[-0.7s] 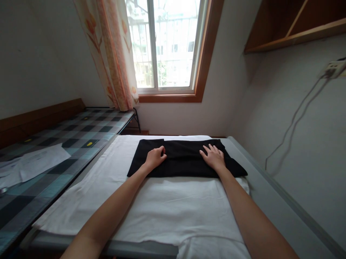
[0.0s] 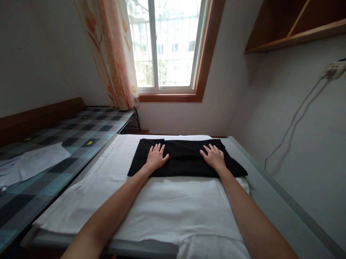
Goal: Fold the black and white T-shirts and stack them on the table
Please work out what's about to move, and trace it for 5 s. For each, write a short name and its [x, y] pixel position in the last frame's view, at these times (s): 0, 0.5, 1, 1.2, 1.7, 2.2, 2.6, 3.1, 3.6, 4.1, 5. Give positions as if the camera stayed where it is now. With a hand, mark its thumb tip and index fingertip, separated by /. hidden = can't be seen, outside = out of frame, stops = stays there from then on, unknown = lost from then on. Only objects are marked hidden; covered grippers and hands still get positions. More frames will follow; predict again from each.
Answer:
right hand: [201, 150]/[204, 146] [201, 150]/[204, 146] [201, 151]/[204, 146] [201, 150]/[204, 146] [184, 155]/[184, 148] unknown

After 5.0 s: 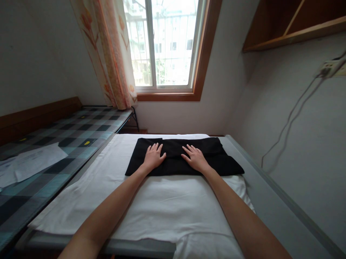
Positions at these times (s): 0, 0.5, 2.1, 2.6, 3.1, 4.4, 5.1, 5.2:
black T-shirt: [178, 157] [178, 157] hidden [180, 157] [180, 157] [160, 161] [156, 165] [155, 165]

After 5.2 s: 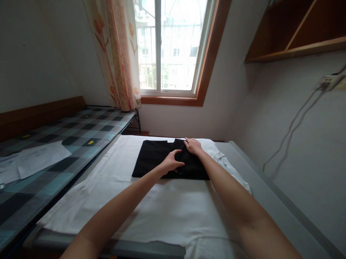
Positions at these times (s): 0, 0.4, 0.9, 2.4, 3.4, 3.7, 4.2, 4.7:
black T-shirt: [173, 167] [168, 157] stops
left hand: [186, 164]/[182, 151] [181, 169]/[180, 157] [171, 171]/[172, 165] [172, 173]/[177, 167] [176, 181]/[184, 174] [177, 179]/[183, 175] [175, 178]/[182, 173] [178, 181]/[181, 176]
right hand: [185, 142]/[185, 139] [182, 138]/[182, 138] [172, 140]/[172, 138] [177, 140]/[177, 139] [173, 143]/[176, 138] [180, 151]/[184, 143] [191, 147]/[191, 143] [192, 150]/[195, 145]

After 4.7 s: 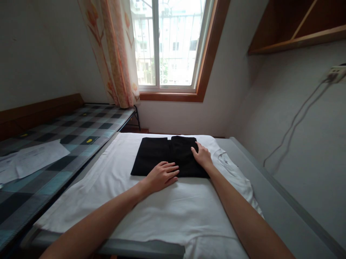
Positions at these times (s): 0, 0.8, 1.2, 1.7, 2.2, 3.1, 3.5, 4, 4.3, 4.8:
black T-shirt: [170, 155] [171, 155] [184, 155] [182, 157] [180, 158] [179, 157] [180, 157] [181, 158] [181, 159] [182, 162]
left hand: [178, 179]/[180, 174] [177, 179]/[180, 172] [174, 175]/[178, 165] unknown
right hand: [192, 147]/[195, 142] [192, 148]/[194, 147] [206, 144]/[206, 143] unknown

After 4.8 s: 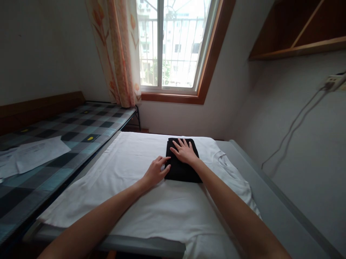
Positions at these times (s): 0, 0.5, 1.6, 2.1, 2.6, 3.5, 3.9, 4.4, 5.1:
black T-shirt: [183, 162] [182, 163] [184, 163] [179, 151] [193, 149] [196, 150] [197, 148] [198, 152] [225, 125]
left hand: [169, 165]/[172, 158] [172, 167]/[173, 160] [169, 164]/[170, 162] [160, 155]/[162, 153] [165, 159]/[167, 162] [185, 164]/[193, 154] [185, 156]/[193, 144] [189, 164]/[197, 156] [188, 167]/[191, 158]

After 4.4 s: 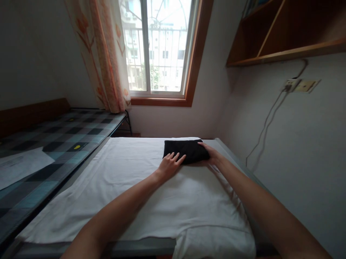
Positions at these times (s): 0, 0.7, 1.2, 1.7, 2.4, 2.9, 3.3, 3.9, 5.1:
black T-shirt: [186, 151] [208, 124] [226, 145] stops
white T-shirt: [156, 193] [156, 193] [156, 193] [156, 193] [156, 193] [156, 193] [160, 164] stops
left hand: [178, 164]/[185, 155] [177, 166]/[180, 158] [176, 167]/[179, 164] [176, 167]/[179, 164] [136, 175]/[129, 163] [132, 170]/[127, 159] [135, 154]/[131, 147] [132, 152]/[130, 146] [132, 157]/[131, 151]
right hand: [197, 142]/[193, 148] [219, 125]/[220, 120] [228, 151]/[235, 148] [214, 154]/[218, 148] [195, 164]/[197, 156] [193, 159]/[194, 152] [188, 147]/[189, 143] [189, 145]/[190, 142] [199, 156]/[199, 152]

